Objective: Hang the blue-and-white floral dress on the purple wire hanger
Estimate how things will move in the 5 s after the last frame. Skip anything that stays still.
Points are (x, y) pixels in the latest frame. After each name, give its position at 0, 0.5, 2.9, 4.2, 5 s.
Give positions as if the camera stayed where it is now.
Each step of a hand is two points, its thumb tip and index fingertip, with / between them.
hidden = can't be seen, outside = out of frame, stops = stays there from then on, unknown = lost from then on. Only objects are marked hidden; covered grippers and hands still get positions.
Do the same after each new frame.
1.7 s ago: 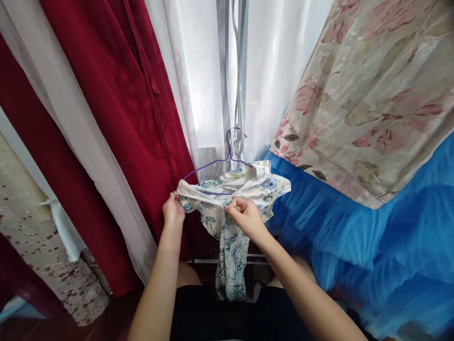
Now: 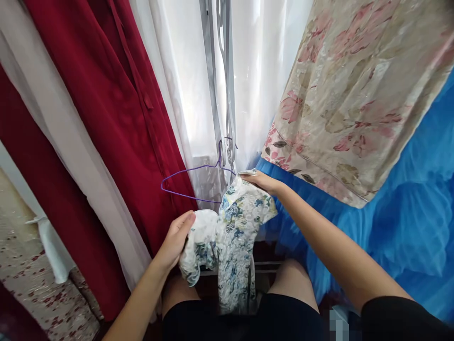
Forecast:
blue-and-white floral dress: (233, 237) (232, 232) (227, 229) (232, 235) (240, 227)
purple wire hanger: (213, 180) (213, 180) (239, 166) (237, 182) (237, 182)
left hand: (197, 215)/(200, 223) (181, 200)/(183, 199) (178, 208)/(194, 204) (216, 273)/(200, 264) (251, 265)/(255, 273)
right hand: (240, 179)/(238, 179) (247, 179)/(246, 183) (273, 196)/(277, 170) (252, 250)/(255, 265) (257, 251)/(255, 261)

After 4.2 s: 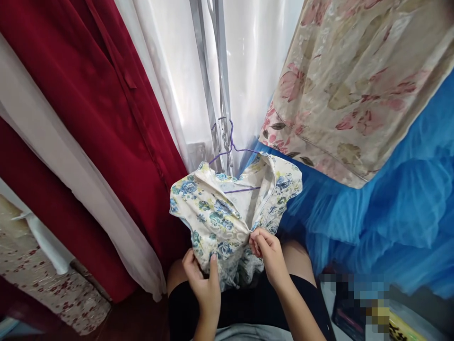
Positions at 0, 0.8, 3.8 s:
blue-and-white floral dress: (231, 220) (239, 212) (250, 254)
left hand: (216, 256)/(200, 249) (249, 247)/(253, 254) (251, 224)/(247, 218)

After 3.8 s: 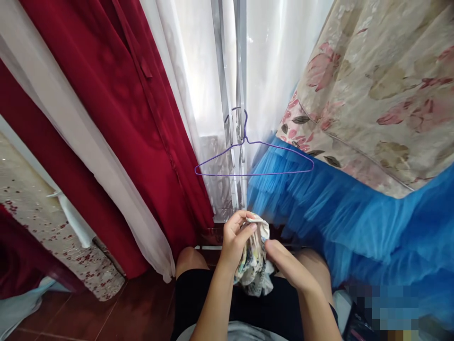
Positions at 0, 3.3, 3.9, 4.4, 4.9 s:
blue-and-white floral dress: (254, 258) hidden hidden (226, 212) (235, 209)
purple wire hanger: (250, 156) hidden hidden (231, 157) (231, 157)

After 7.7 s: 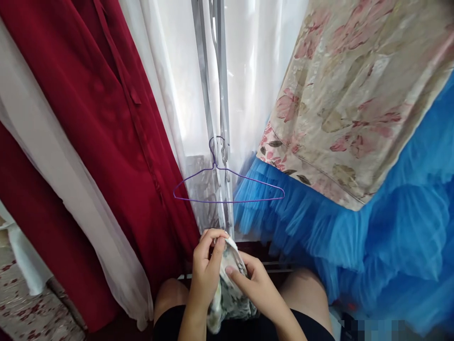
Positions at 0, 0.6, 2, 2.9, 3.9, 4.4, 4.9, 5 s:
blue-and-white floral dress: (231, 289) (271, 290) (224, 231) (224, 241) (152, 285) (185, 279) (213, 221) (213, 227)
purple wire hanger: (223, 184) (223, 184) (223, 184) (215, 177) (176, 221) (216, 221) (227, 166) (224, 167)
left hand: (224, 239)/(229, 239) (236, 295)/(235, 307) (179, 174)/(177, 169) (199, 176)/(196, 180) (206, 172)/(219, 191) (243, 195)/(250, 197) (161, 240)/(179, 223) (177, 246)/(182, 233)
right hand: (228, 265)/(225, 267) (292, 250)/(290, 249) unknown

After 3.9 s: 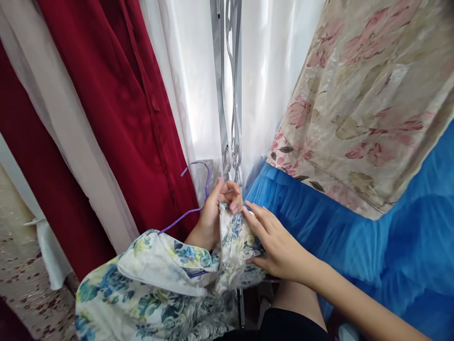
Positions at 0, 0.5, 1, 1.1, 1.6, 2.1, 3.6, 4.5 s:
blue-and-white floral dress: (174, 284) (201, 281) (227, 225) (227, 231) (239, 247) (241, 245) (254, 238) (247, 229)
purple wire hanger: (199, 223) (232, 225) (239, 171) (236, 173) (246, 186) stops
left hand: (224, 176)/(237, 195) (260, 200)/(265, 202) (176, 242)/(192, 226) (191, 248)/(194, 236) (224, 304)/(219, 284) (222, 309)/(221, 297) (245, 229)/(248, 223) (188, 217)/(187, 219)
right hand: (254, 252)/(245, 209) (279, 259)/(280, 236) (284, 206)/(288, 191) (284, 209)/(287, 191) (305, 237)/(307, 220) (257, 253)/(262, 275) (258, 186)/(255, 199) (242, 234)/(243, 249)

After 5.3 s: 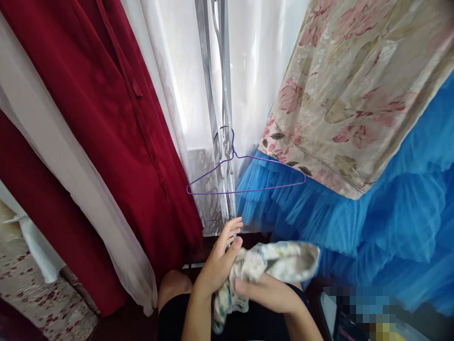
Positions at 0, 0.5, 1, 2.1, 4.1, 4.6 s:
blue-and-white floral dress: (259, 270) (270, 310) (237, 251) (224, 230) hidden hidden
right hand: (236, 282)/(226, 290) (280, 304)/(270, 290) (266, 226)/(255, 208) (266, 200)/(264, 184) unknown

